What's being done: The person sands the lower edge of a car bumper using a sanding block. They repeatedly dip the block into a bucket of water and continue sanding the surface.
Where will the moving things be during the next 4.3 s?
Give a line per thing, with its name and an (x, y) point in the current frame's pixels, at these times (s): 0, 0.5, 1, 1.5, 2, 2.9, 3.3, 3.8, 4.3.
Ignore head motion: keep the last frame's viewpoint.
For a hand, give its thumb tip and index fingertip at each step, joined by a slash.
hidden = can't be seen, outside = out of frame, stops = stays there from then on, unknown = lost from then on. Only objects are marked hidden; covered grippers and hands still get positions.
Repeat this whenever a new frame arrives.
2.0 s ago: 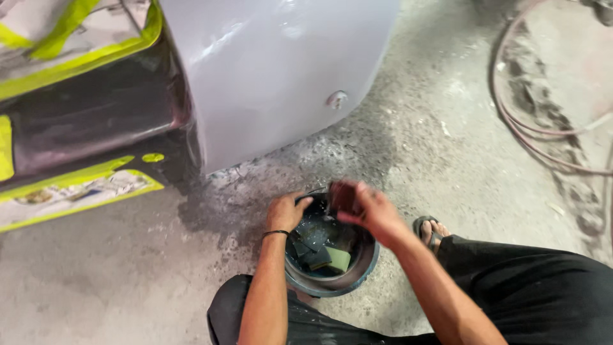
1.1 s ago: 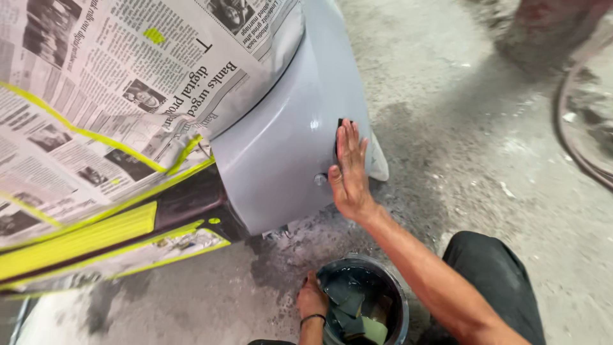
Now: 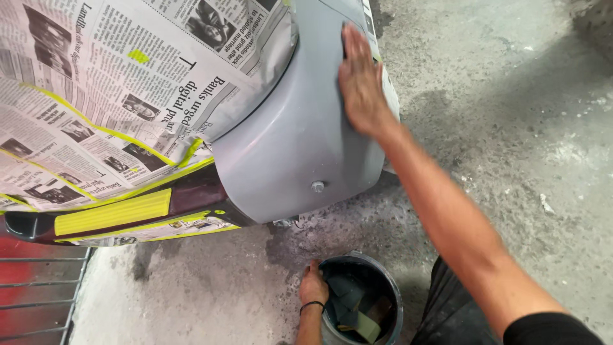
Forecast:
dark sandpaper-wrapped sanding block: (349, 43) (325, 33) hidden hidden hidden (312, 212) (286, 212) (254, 202) (255, 155)
left hand: (318, 276)/(319, 259) (319, 270)/(315, 257) (320, 270)/(317, 258) (321, 268)/(318, 256) (330, 269)/(326, 263) (338, 283)/(343, 269) (324, 273)/(321, 259) (325, 266)/(321, 252) (323, 264)/(320, 255)
right hand: (347, 73)/(350, 40) (321, 76)/(324, 35) outside (324, 26)/(315, 21) (344, 111)/(344, 97) (309, 212)/(346, 197) (276, 215)/(314, 198) (247, 202)/(256, 184) (254, 189)/(253, 163)

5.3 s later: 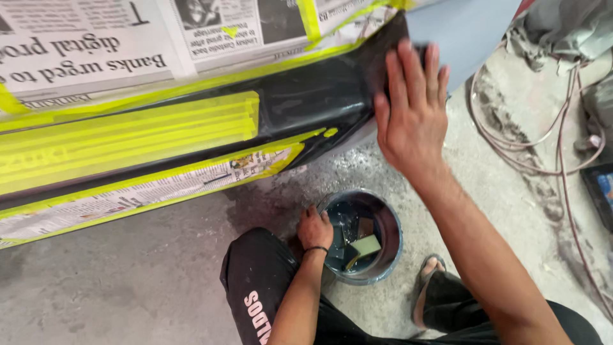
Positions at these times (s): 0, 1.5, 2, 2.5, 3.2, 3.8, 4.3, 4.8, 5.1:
dark sandpaper-wrapped sanding block: (416, 61) (446, 49) (487, 2) (461, 42) (442, 75) (481, 53) (445, 70) (404, 91) hidden
right hand: (383, 103)/(395, 62) (418, 67)/(448, 33) (463, 15)/outside (431, 64)/(461, 38) (440, 65)/(470, 58) (461, 54)/(480, 50) (419, 68)/(447, 40) (370, 102)/(396, 67) (380, 88)/(401, 55)

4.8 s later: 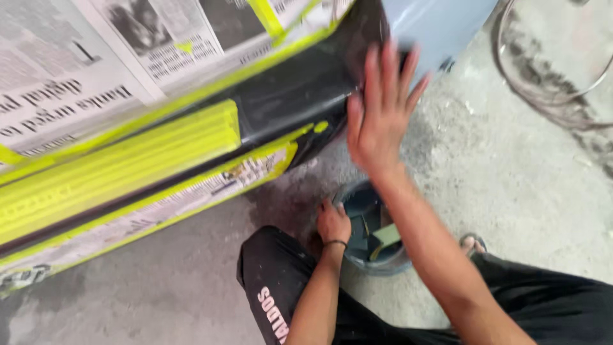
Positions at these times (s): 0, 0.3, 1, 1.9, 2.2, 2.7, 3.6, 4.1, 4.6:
dark sandpaper-wrapped sanding block: (396, 65) hidden hidden (376, 222) (418, 201) (380, 189) (400, 77) (390, 90) (395, 46)
left hand: (342, 203)/(329, 195) (344, 202)/(329, 192) (347, 202)/(330, 192) (350, 204)/(341, 195) (353, 204)/(341, 191) (380, 184)/(372, 168) (396, 104)/(408, 76) (387, 116)/(397, 94) (399, 83)/(403, 50)
right hand: (361, 84)/(383, 41) (369, 67)/(387, 25) (366, 81)/(382, 38) (370, 215)/(364, 209) (434, 182)/(410, 185) (421, 178)/(390, 183) (405, 182)/(397, 171) (421, 182)/(415, 171) (425, 189)/(419, 175)

